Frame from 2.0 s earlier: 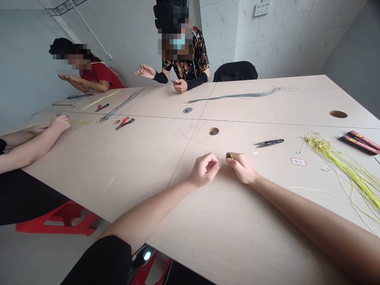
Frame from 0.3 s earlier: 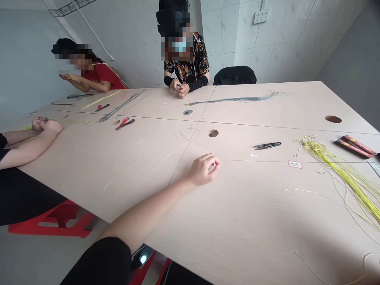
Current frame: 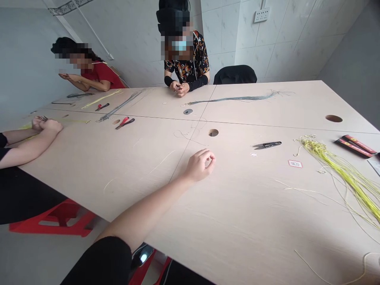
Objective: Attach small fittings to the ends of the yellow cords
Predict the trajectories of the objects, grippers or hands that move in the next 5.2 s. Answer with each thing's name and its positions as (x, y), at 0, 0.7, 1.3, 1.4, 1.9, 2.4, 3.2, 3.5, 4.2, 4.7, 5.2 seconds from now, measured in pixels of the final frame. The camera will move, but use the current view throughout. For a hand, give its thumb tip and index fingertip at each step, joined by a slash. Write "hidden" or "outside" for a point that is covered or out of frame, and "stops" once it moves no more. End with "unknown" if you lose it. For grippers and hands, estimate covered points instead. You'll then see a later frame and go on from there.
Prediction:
black and yellow lighter: hidden (339, 135) (298, 132) (270, 140) (235, 160) (232, 161) (237, 156) (236, 156) (238, 153) (230, 158) (228, 158)
single thin yellow cord: (214, 161) (204, 156) (208, 155) (212, 155) (218, 159) (220, 161) (222, 160) (222, 161) (219, 155) (221, 157) (221, 158)
left hand: (212, 160)/(212, 163) (198, 158)/(198, 156) (202, 155)/(205, 157) (205, 156)/(209, 158) (212, 159)/(215, 162) (216, 161)/(217, 164) (223, 161)/(220, 164) (222, 162)/(219, 166) (220, 157)/(215, 163) (222, 159)/(216, 166) (222, 159)/(217, 166)

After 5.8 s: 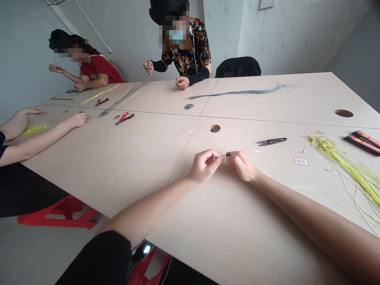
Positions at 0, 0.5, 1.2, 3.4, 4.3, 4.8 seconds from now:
black and yellow lighter: (230, 156) (231, 155) (242, 154) hidden (235, 178) (235, 178)
left hand: (225, 157)/(219, 163) (225, 157)/(218, 164) (223, 159)/(217, 165) (153, 131)/(153, 127) (110, 148)/(103, 148) (111, 145)/(102, 146)
right hand: (227, 158)/(236, 162) (227, 155)/(237, 162) (225, 155)/(225, 159) unknown

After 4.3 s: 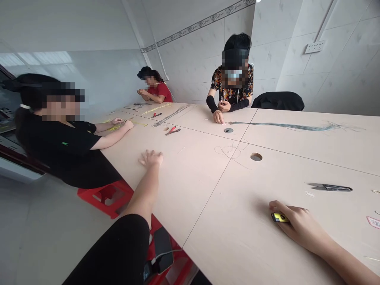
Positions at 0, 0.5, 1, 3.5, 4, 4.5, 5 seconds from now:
small bundle of yellow cords: (137, 123) hidden hidden hidden hidden (160, 140) (181, 155)
right hand: (281, 218)/(273, 214) (278, 216)/(274, 213) (280, 216)/(272, 213) (281, 224)/(275, 222) (279, 218)/(273, 215) stops

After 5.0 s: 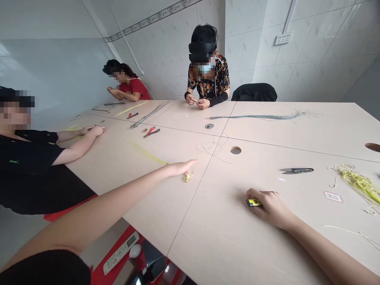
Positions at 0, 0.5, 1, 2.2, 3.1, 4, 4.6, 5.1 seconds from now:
small bundle of yellow cords: (158, 161) (174, 162) (178, 164) (174, 172) (173, 193) (184, 200) (180, 202) (183, 203)
left hand: (197, 160)/(190, 177) (204, 162)/(202, 159) (206, 172)/(207, 172) (169, 176)/(163, 181) (157, 194)/(149, 198) (205, 163)/(206, 164) (194, 159)/(193, 161) (201, 161)/(203, 162)

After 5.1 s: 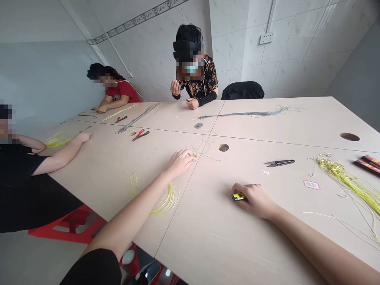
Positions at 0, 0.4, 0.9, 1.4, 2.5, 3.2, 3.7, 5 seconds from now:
black and yellow lighter: (239, 196) (239, 197) (238, 196) (238, 196) hidden (255, 180) (255, 184) (257, 180)
single thin yellow cord: hidden hidden hidden hidden (228, 162) (237, 177) (234, 175) (240, 180)
left hand: (190, 160)/(193, 162) (192, 161)/(194, 163) (193, 160)/(194, 162) (192, 159)/(194, 162) (231, 160)/(226, 165) (240, 175)/(235, 178) (233, 174)/(229, 177) (237, 181)/(236, 185)

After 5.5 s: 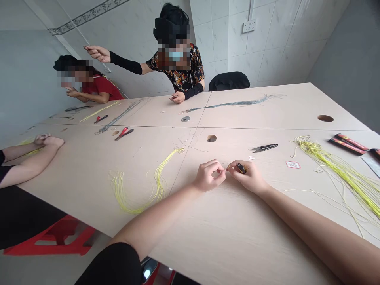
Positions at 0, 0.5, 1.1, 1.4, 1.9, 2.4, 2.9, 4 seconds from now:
black and yellow lighter: (241, 169) (241, 169) (242, 167) (242, 169) (240, 172) (239, 172) (241, 168) (247, 161)
left hand: (224, 171)/(221, 176) (225, 172)/(222, 176) (225, 168)/(219, 173) (225, 171)/(219, 175) (220, 169)/(225, 162) (223, 166)/(226, 165) (225, 172)/(222, 175) (226, 167)/(219, 171)
right hand: (231, 169)/(229, 173) (233, 172)/(229, 175) (230, 167)/(228, 170) (229, 168)/(227, 173) (230, 174)/(228, 177) (230, 174)/(229, 177) (231, 170)/(230, 174) (232, 161)/(233, 164)

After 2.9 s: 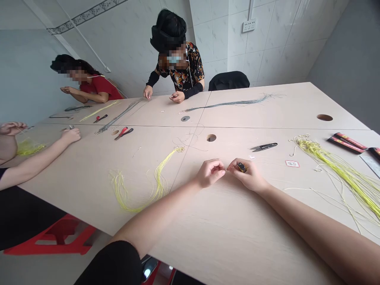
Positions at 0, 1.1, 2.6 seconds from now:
black and yellow lighter: (241, 167) (246, 160) (232, 166)
right hand: (231, 169)/(230, 173) (231, 160)/(232, 163) (230, 168)/(239, 173)

